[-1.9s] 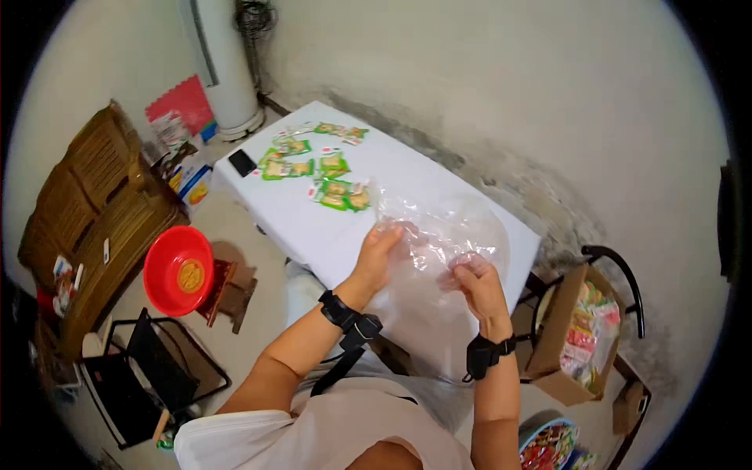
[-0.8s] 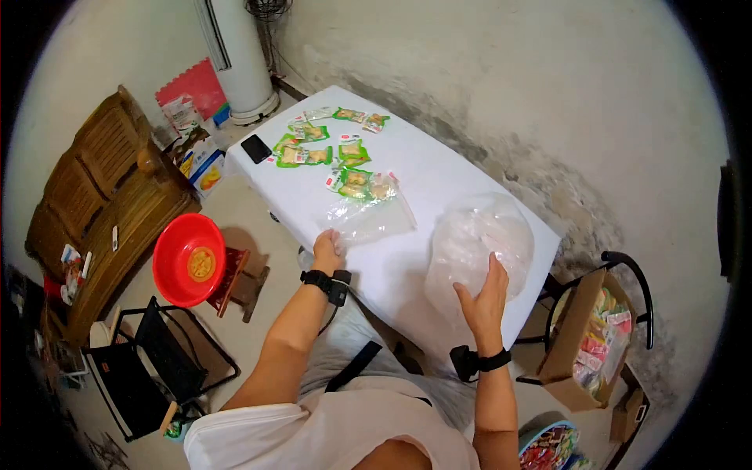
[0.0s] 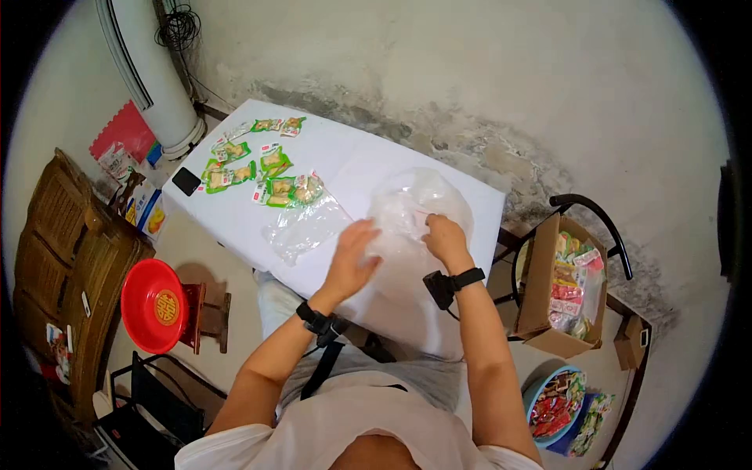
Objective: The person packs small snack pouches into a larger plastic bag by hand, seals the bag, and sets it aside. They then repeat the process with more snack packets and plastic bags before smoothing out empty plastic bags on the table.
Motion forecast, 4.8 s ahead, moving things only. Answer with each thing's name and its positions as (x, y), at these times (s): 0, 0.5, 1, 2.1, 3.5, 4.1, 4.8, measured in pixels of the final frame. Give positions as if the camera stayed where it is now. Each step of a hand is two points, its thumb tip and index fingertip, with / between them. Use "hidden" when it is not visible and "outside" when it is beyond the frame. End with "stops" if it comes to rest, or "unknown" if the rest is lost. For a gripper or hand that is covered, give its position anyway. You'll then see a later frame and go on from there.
clear zip bag with red seal line: hidden (422, 217) (425, 217) (309, 233) (379, 259) (393, 281) (399, 284)
large translucent plastic bag of bags: (419, 223) (419, 229) (420, 241) (418, 241) (495, 363) (501, 367) (501, 367)
left hand: (380, 253)/(380, 231) (396, 263)/(395, 250) (403, 195)/(406, 193) (268, 233)/(275, 228) (335, 246)/(344, 242) (367, 292)/(347, 261) (354, 248)/(355, 252)
right hand: (427, 231)/(432, 223) (460, 217)/(458, 217) (448, 234)/(457, 218) (459, 200)/(457, 192) (498, 362)/(500, 361) (412, 281)/(405, 281) (441, 281)/(433, 285)

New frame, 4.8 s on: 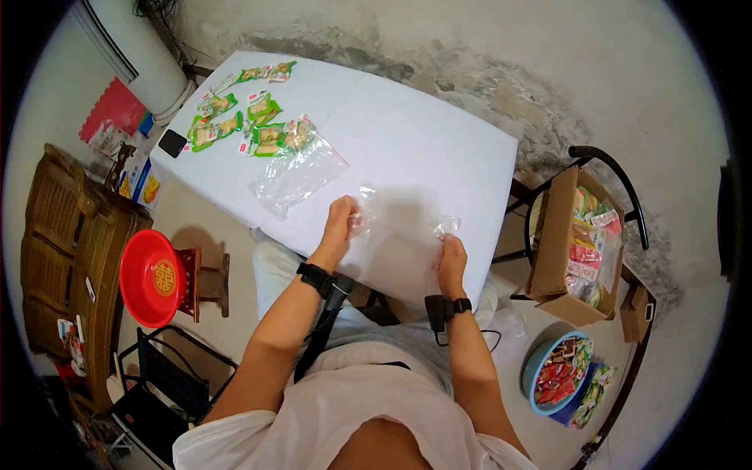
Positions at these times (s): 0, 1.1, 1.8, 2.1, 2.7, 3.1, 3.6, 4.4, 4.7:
clear zip bag with red seal line: (402, 237) (394, 255) (392, 236) (397, 231) (412, 229) (416, 227) stops
left hand: (350, 197)/(351, 202) (360, 210)/(362, 208) (363, 201)/(369, 200) (377, 184)/(382, 187) (422, 258)/(431, 232) (423, 265)/(429, 236) (422, 267)/(430, 237) (401, 265)/(403, 231) (395, 264)/(396, 231)
right hand: (449, 234)/(440, 238) (423, 294)/(417, 293) (438, 207)/(433, 209) (442, 200)/(436, 202) (461, 197)/(459, 198) (402, 219)/(394, 200) (451, 210)/(455, 188) (417, 215)/(419, 188) (404, 213)/(408, 186)

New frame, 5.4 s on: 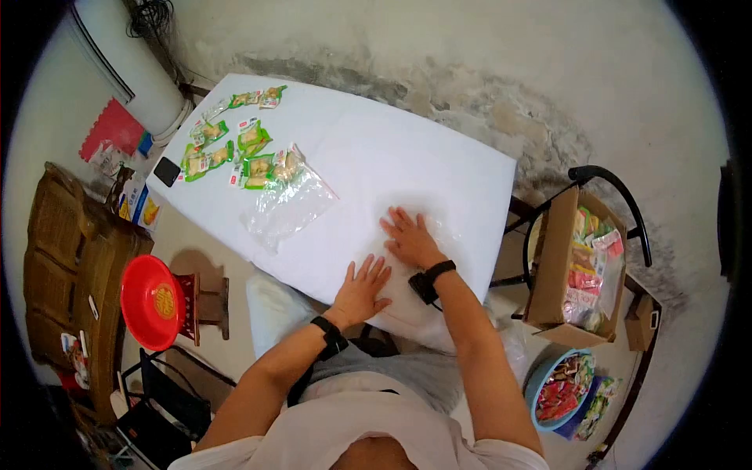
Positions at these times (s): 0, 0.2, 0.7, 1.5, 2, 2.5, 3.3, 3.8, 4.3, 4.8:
clear zip bag with red seal line: (289, 203) (289, 203) (289, 203) (300, 207) (316, 263) (357, 253) (357, 255) (352, 257) (354, 254) (364, 256)
clear zip bag with red seal line: (414, 261) (412, 259) (410, 257) (430, 224) stops
right hand: (388, 241)/(385, 217) (407, 218)/(420, 192) (442, 237)/(449, 229) (415, 252)/(433, 227) (366, 266)/(367, 273) (401, 271)/(408, 270) (357, 237)/(357, 208) (353, 240)/(362, 206) (384, 269)/(396, 242) (402, 272)/(404, 268)

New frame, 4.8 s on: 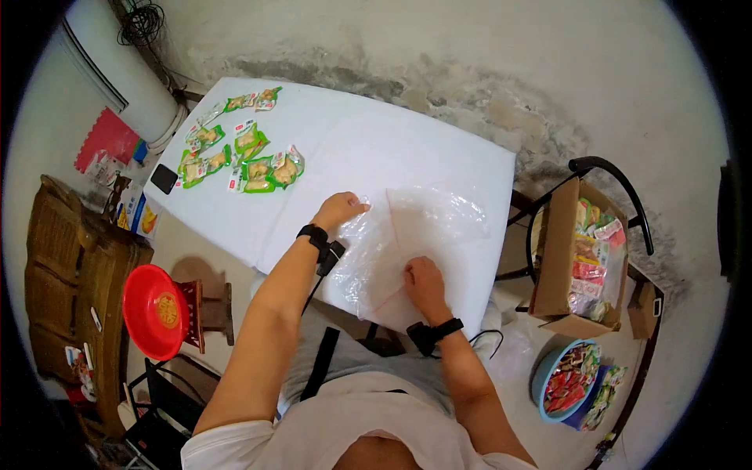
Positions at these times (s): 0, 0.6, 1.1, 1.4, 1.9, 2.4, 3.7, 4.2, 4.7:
clear zip bag with red seal line: (368, 256) (367, 251) (356, 252) (362, 251) (354, 245) (327, 220) hidden hidden hidden
clear zip bag with red seal line: (437, 217) (437, 217) (437, 217) (437, 217) (437, 217) (436, 215) (421, 198) (421, 205) (422, 199)
left hand: (365, 204)/(354, 202) (348, 186)/(353, 189) (356, 266)/(358, 237) (353, 259)/(350, 228) (372, 300)/(368, 269) (307, 249)/(309, 234) (379, 252)/(387, 230) (382, 285)/(388, 267) (393, 278)/(397, 257)
right hand: (407, 270)/(410, 266) (415, 260)/(418, 251) (417, 257)/(419, 252) (417, 255)/(419, 252) (409, 255)/(409, 253) (402, 247)/(422, 220) (418, 257)/(420, 253) (413, 259)/(415, 257) (417, 250)/(418, 250)

